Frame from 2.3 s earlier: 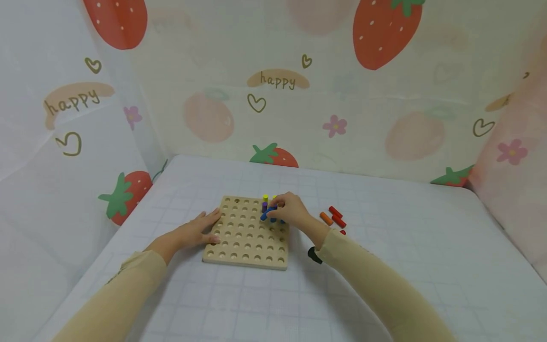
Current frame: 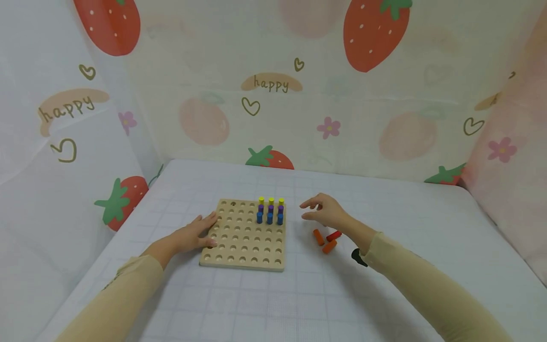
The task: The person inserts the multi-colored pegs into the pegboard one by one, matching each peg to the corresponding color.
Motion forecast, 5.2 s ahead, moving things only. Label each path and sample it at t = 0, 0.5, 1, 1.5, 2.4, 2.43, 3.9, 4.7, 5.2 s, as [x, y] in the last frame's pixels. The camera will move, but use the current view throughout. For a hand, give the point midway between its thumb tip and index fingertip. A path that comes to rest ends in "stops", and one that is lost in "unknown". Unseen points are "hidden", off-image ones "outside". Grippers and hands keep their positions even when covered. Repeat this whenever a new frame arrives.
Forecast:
orange peg: [318, 237] [318, 237] [318, 237] [318, 236] [318, 235] [318, 235] [287, 223] [283, 226] [280, 227]
right hand: [297, 209] [306, 218] [311, 228] [310, 232] [310, 228] [309, 227] [283, 217] [277, 220] [279, 219]

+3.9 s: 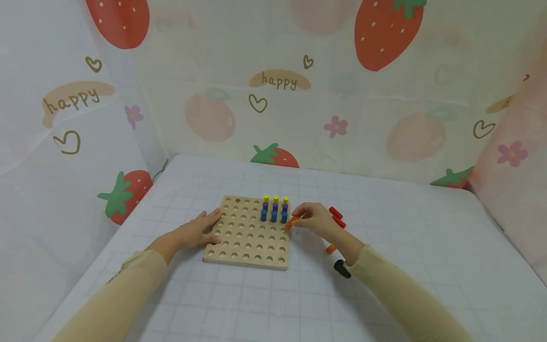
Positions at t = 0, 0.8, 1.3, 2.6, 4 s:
right hand: [288, 217] [282, 219] [283, 219] [320, 235] [327, 239]

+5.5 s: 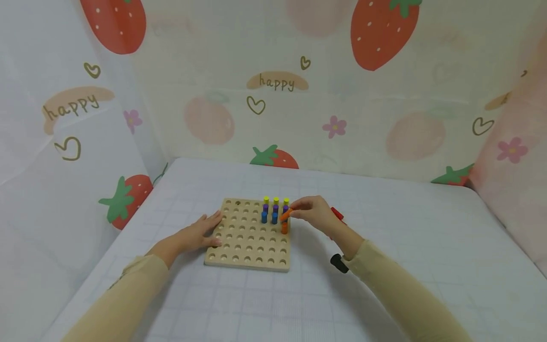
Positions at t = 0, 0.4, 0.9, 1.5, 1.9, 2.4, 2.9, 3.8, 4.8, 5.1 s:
orange peg: [286, 215] [282, 217] [277, 224] [275, 227] stops
right hand: [285, 208] [281, 209] [274, 215] [272, 218] [271, 217] [273, 214] [293, 206] [320, 213] [322, 221] [322, 218]

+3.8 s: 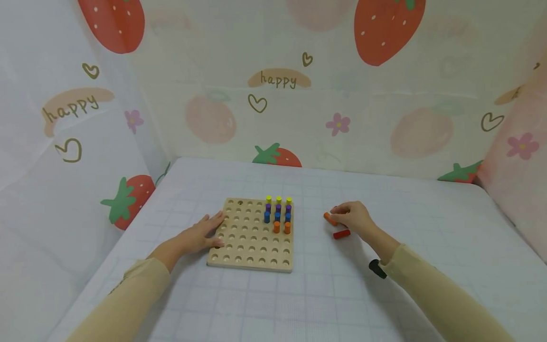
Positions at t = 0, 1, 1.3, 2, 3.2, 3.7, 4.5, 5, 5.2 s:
orange peg: [330, 219] [329, 218] [328, 216] [325, 207] [302, 208] [288, 212] [272, 219] [269, 223] [268, 224]
right hand: [323, 212] [325, 220] [325, 217] [322, 203] [301, 202] [288, 205] [271, 211] [267, 214] [267, 216]

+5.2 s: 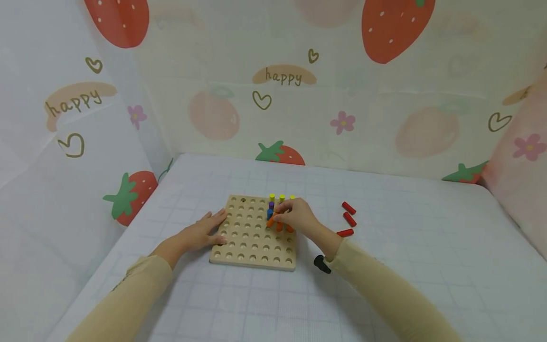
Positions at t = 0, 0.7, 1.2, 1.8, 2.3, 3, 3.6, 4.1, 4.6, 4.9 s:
red peg: [345, 233] [345, 233] [345, 233] [345, 233] [345, 233] [345, 233] [346, 233] [345, 233] [342, 229] [341, 222]
right hand: [270, 214] [267, 214] [265, 215] [293, 209] [313, 210] [332, 220] [341, 228] [342, 229] [339, 228] [339, 222]

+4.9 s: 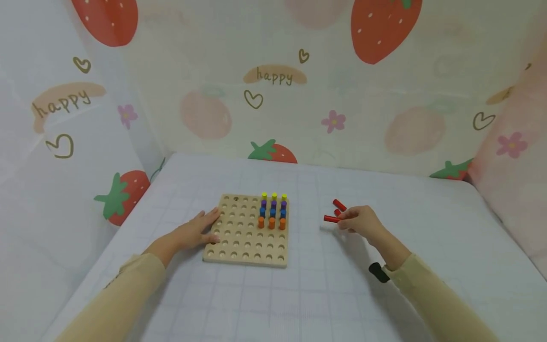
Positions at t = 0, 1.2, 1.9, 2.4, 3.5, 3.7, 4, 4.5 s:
red peg: [332, 219] [305, 224] [294, 227] [289, 232] [282, 232] stops
right hand: [329, 219] [305, 217] [295, 220] [290, 224] [283, 219] [291, 219] [305, 218] [322, 219]

